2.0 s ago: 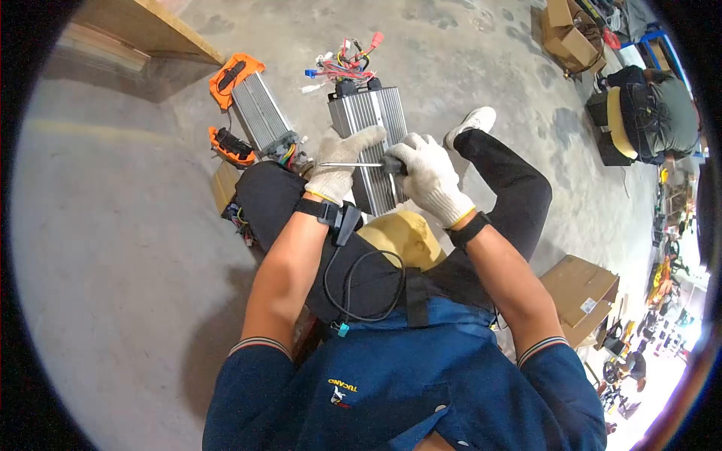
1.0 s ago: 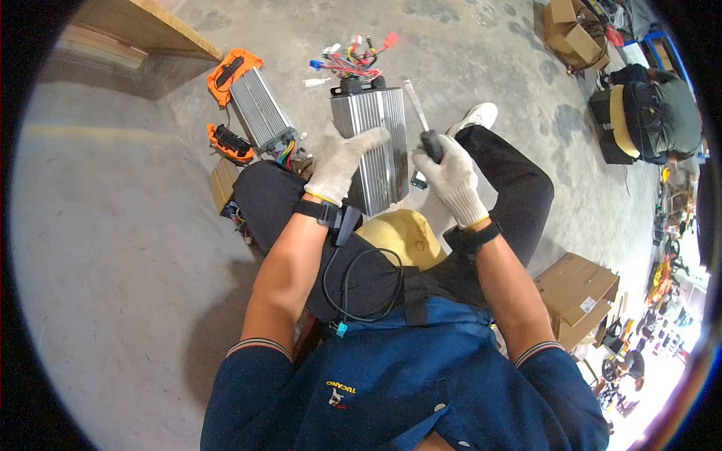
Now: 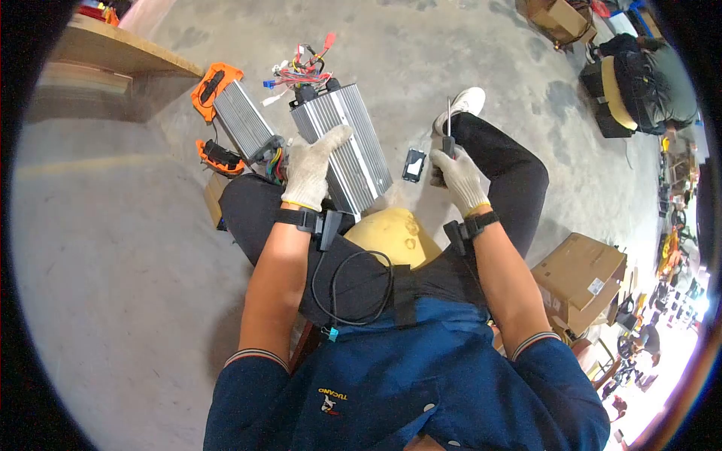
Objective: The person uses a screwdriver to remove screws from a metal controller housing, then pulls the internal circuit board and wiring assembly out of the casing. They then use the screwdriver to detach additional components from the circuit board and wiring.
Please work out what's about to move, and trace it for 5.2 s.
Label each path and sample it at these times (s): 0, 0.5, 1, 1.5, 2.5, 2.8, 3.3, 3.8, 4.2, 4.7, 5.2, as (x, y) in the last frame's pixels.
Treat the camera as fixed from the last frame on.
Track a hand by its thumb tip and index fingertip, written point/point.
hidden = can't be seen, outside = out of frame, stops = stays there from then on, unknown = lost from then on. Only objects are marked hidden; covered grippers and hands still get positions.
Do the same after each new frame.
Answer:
screwdriver with black and red handle: (448, 139) (422, 162) (410, 167) (411, 166) (404, 161) (403, 164) (402, 155) stops
right hand: (433, 154)/(436, 157) (437, 191)/(445, 164) (438, 181)/(440, 166) (437, 177)/(439, 165) (426, 163)/(436, 152) (428, 159)/(436, 157) (418, 159)/(425, 136) (428, 164)/(431, 140) (432, 162)/(435, 137) (431, 167)/(434, 141) (429, 161)/(434, 141)

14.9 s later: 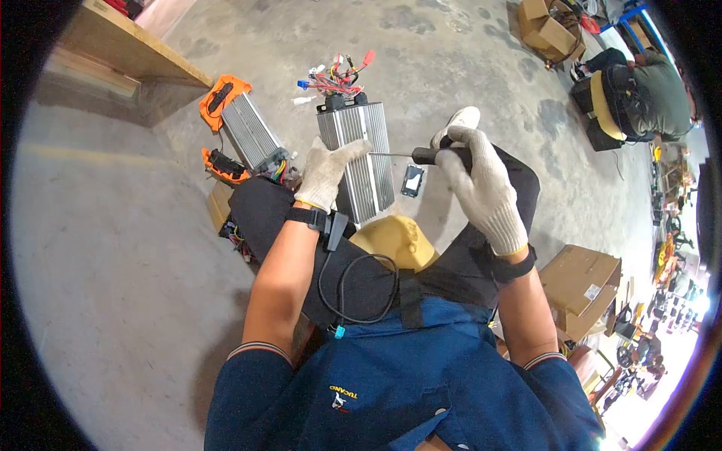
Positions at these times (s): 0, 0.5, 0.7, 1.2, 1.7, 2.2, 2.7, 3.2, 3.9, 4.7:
screwdriver with black and red handle: (420, 156) (420, 159) (422, 157) (421, 158) (429, 155) (453, 156) (448, 163) (444, 158) (417, 142) (410, 140)
right hand: (449, 160)/(451, 138) (451, 163)/(452, 141) (451, 166)/(452, 143) (450, 172)/(449, 150) (460, 173)/(459, 150) (480, 171)/(483, 155) (477, 171)/(476, 159) (474, 168)/(474, 154) (443, 152)/(452, 135) (428, 141)/(440, 133)

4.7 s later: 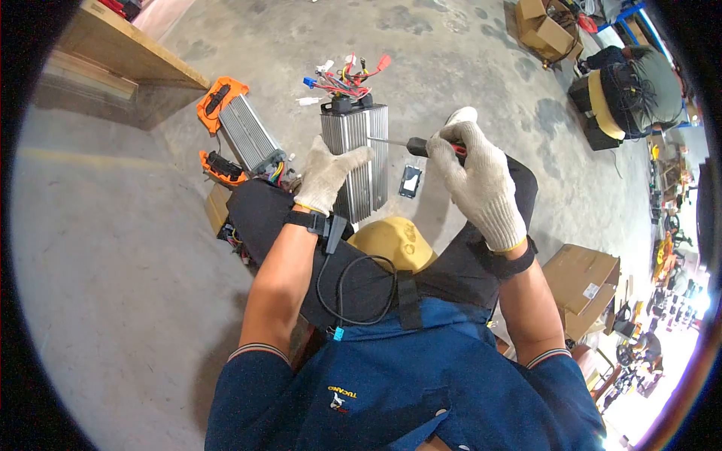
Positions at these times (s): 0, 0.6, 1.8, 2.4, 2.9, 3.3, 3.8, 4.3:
screwdriver with black and red handle: (415, 145) (421, 142) (419, 158) (422, 170) (426, 165) (421, 159) (419, 167) (421, 168)
left hand: (367, 153)/(358, 138) (370, 151)/(360, 136) (367, 152)/(348, 139) (373, 157)/(340, 138) stops
right hand: (434, 146)/(445, 138) (443, 137)/(451, 135) (436, 172)/(435, 149) (433, 191)/(433, 170) (462, 151)/(448, 169) (439, 168)/(442, 155) (431, 182)/(437, 178) (453, 159)/(442, 183)

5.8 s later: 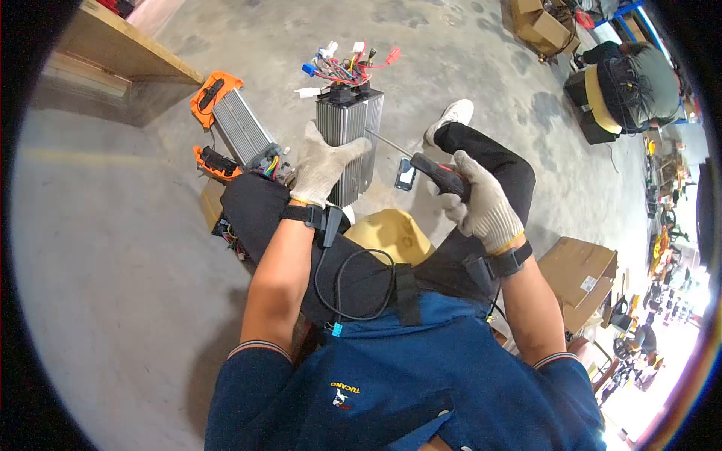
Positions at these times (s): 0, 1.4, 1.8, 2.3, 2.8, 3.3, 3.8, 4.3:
screwdriver with black and red handle: (417, 161) (414, 144) (417, 147) (415, 159) stops
left hand: (366, 144)/(335, 127) (367, 140)/(350, 127) (366, 142)/(345, 128) (365, 145)/(339, 128) stops
right hand: (457, 153)/(436, 167) (432, 158)/(439, 143) (454, 134)/(442, 154) (427, 183)/(431, 164) (442, 164)/(429, 182) (451, 154)/(432, 161) (431, 175)/(436, 154) (438, 173)/(439, 159)

